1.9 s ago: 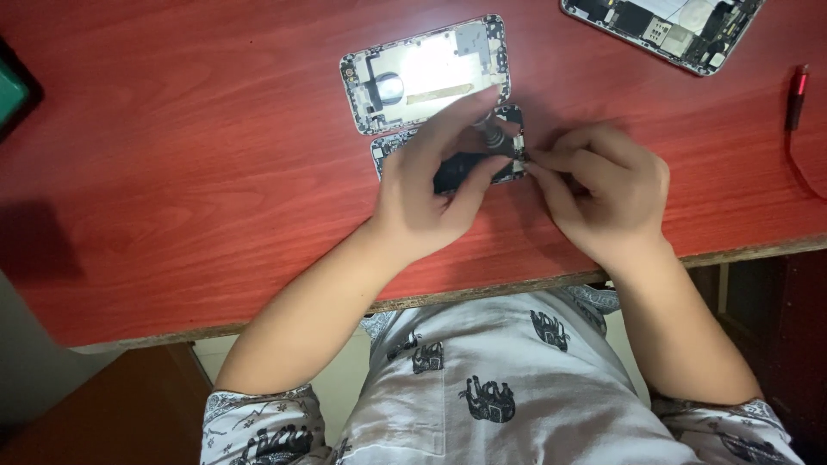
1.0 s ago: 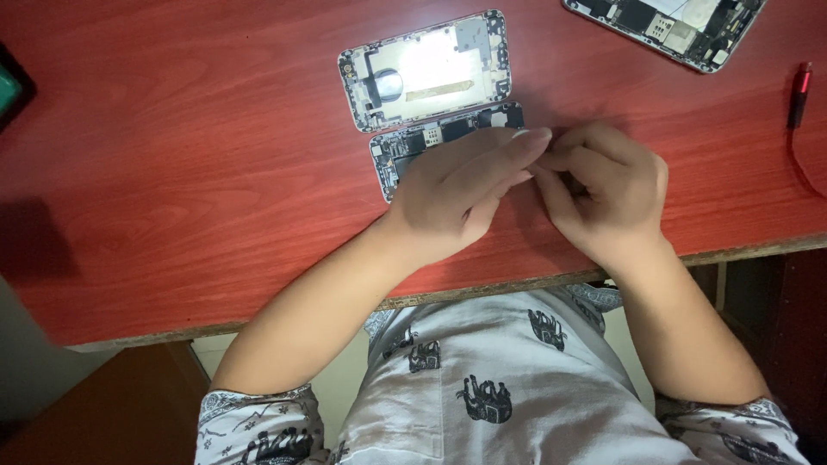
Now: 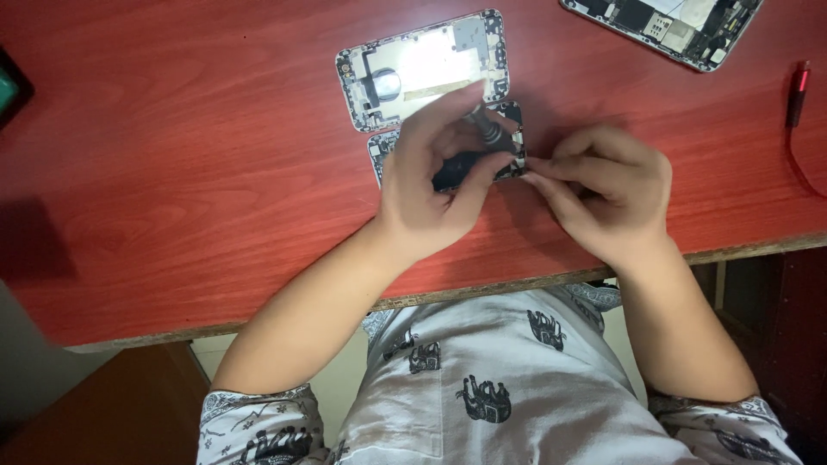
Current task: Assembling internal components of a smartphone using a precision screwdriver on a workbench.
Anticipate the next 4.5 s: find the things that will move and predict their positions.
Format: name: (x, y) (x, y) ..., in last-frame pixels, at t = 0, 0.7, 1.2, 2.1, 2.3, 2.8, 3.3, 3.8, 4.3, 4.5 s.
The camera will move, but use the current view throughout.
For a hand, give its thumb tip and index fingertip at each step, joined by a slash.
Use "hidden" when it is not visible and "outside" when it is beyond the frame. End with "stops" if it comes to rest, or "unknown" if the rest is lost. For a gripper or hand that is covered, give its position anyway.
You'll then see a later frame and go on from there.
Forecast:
gray metal precision screwdriver: (492, 133) (421, 99) (357, 58) outside outside outside (264, 1) (298, 12) (352, 24) (349, 29)
left hand: (500, 154)/(479, 94) (446, 115)/(367, 67) (218, 5)/(172, 1) outside outside outside (239, 1)/outside (328, 31)/outside (388, 52)/outside (383, 50)/outside
right hand: (530, 171)/(532, 164) (554, 154)/(547, 162) (503, 23)/(498, 48) (410, 77)/(420, 71) (411, 79)/(420, 69) (410, 81)/(418, 67) (411, 81)/(416, 67) outside/(467, 28) outside outside

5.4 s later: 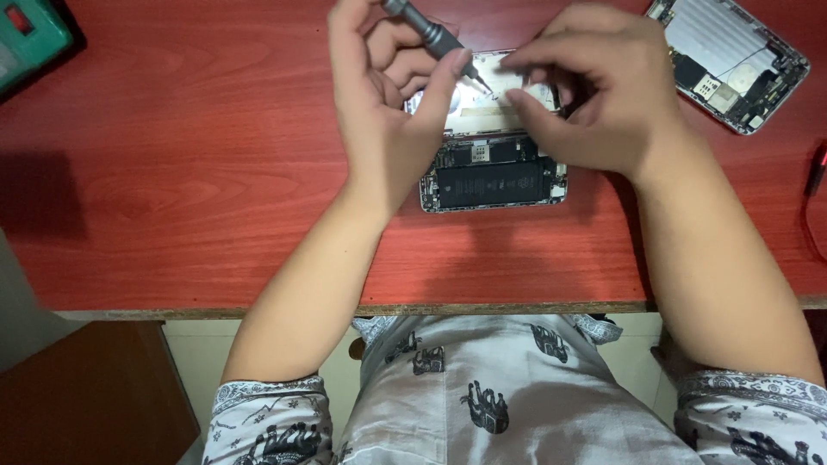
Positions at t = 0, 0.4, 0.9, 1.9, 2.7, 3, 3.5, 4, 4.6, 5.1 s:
gray metal precision screwdriver: (435, 37) (434, 35) (466, 63) (486, 89) (480, 71) (556, 107) (552, 98) (558, 105) (592, 142) (605, 157)
left hand: (464, 59)/outside (464, 57)/outside (477, 81)/(452, 14) (490, 102)/(487, 51) (499, 97)/(450, 22) (567, 137)/(550, 63) (565, 129)/(544, 53) (570, 132)/(556, 60) (574, 157)/(619, 144) (585, 151)/(623, 177)
right hand: (508, 85)/(502, 69) (475, 101)/(493, 84) (479, 99)/(496, 99) (492, 116)/(510, 114) (584, 47)/(604, 79) (584, 130)/(623, 147) (581, 135)/(627, 147) (594, 133)/(633, 148) (610, 135)/(616, 152) (611, 135)/(622, 151)

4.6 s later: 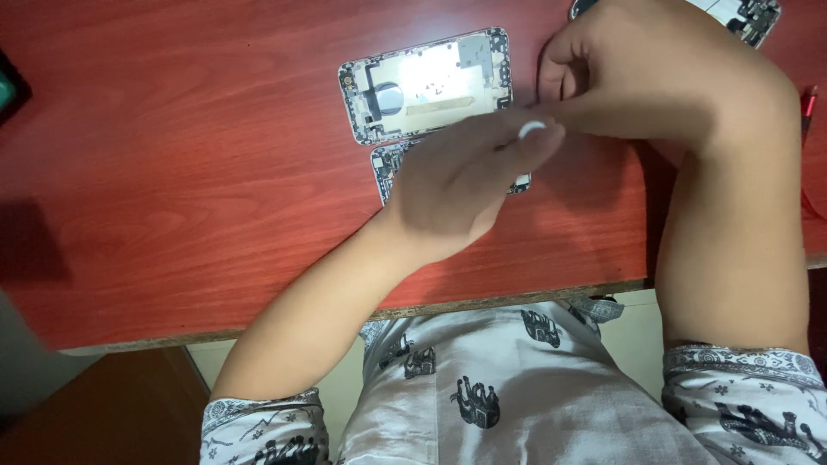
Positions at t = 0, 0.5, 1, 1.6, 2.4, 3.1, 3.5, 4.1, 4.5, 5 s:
gray metal precision screwdriver: (531, 130) (544, 146) (545, 155) (548, 160) (532, 155) (539, 155) (389, 51) (371, 42) (373, 42) (364, 51)
left hand: (523, 145)/(548, 133) (526, 141)/(563, 166) (538, 155)/(566, 180) (532, 152)/(568, 187) (536, 156)/(559, 183) (535, 160)/(575, 168) (427, 87)/(329, 16) (404, 68)/(323, 0) (409, 68)/(331, 5) (409, 72)/(302, 16)
right hand: (561, 116)/(571, 133) (563, 115)/(576, 131) (548, 123)/(585, 131) (558, 124)/(574, 133) (550, 116)/(566, 136) (564, 124)/(581, 128) (525, 128)/(572, 131) (474, 77)/(469, 88) (473, 81)/(463, 84) (431, 97)/(441, 87)

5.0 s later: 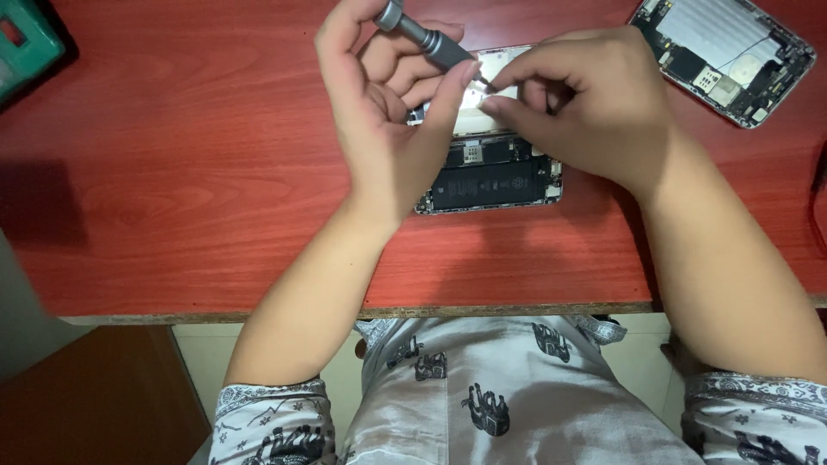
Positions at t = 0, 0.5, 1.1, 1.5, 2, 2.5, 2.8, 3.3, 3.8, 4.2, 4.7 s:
gray metal precision screwdriver: (437, 46) (462, 63) (424, 45) (514, 111) (559, 144) (559, 144) (536, 117) (512, 110) stops
left hand: (473, 72)/(388, 6) (480, 88)/(442, 14) (453, 65)/outside (527, 136)/(501, 69) (566, 173)/(575, 118) (567, 171)/(572, 117) (545, 147)/(521, 81) (533, 139)/(492, 62) (537, 143)/(497, 65) (531, 139)/(479, 63) (533, 138)/(482, 68)
right hand: (483, 101)/(494, 92) (488, 100)/(495, 103) (553, 51)/(553, 42) (549, 126)/(610, 144) (602, 134)/(602, 148) (581, 130)/(614, 146) (569, 112)/(592, 135) (566, 150)/(552, 132) (564, 141)/(550, 138) (562, 143)/(552, 152) (546, 159)/(556, 160)

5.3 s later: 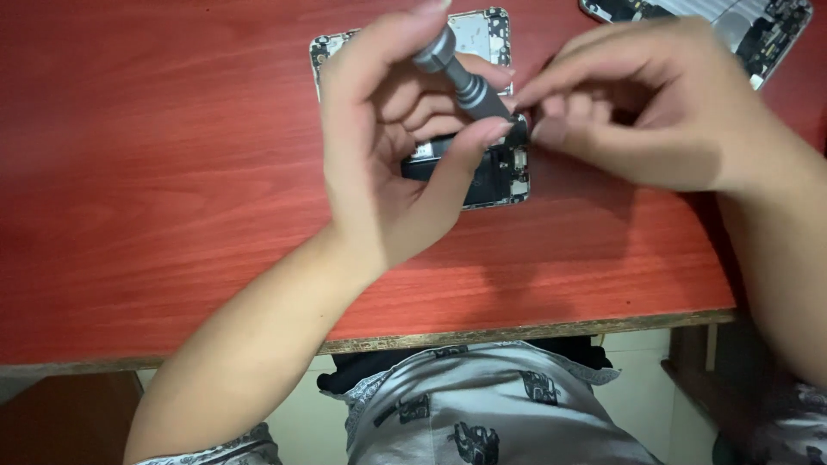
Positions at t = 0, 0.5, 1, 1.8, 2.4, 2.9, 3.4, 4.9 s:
gray metal precision screwdriver: (473, 90) (515, 122) (522, 129) hidden hidden (360, 16) (383, 21) (346, 7)
left hand: (498, 129)/(433, 29) (527, 154)/(529, 79) (533, 158)/(547, 91) (528, 157)/(578, 177) (523, 152)/(570, 148) (372, 16)/outside (402, 36)/outside (375, 10)/outside
right hand: (530, 126)/(518, 108) (534, 123)/(546, 118) (555, 117)/(567, 124) (544, 126)/(554, 129) (577, 141)/(557, 120) (532, 118)/(543, 117) (527, 88)/(535, 90) (419, 78)/(425, 70)

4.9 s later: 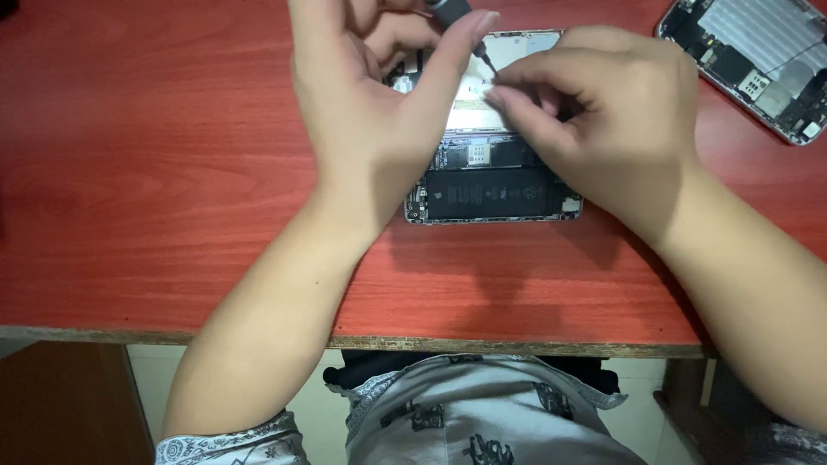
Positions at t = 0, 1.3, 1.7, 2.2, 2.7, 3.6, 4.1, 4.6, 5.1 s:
gray metal precision screwdriver: (455, 15) (496, 33) (494, 33) (493, 36) (551, 97) (576, 126) (606, 177) hidden hidden
left hand: (480, 21)/outside (521, 70)/outside (523, 66)/outside (525, 71)/outside (555, 126)/(566, 47) (574, 147)/(608, 89) (551, 151)/(620, 168) (609, 156)/(631, 182) (614, 151)/(676, 137)
right hand: (492, 90)/(499, 82) (513, 106)/(527, 102) (521, 102)/(539, 107) (524, 100)/(542, 104) (577, 118)/(618, 140) (575, 148)/(641, 152) (599, 143)/(617, 160) (594, 148)/(615, 158) (620, 146)/(619, 157)

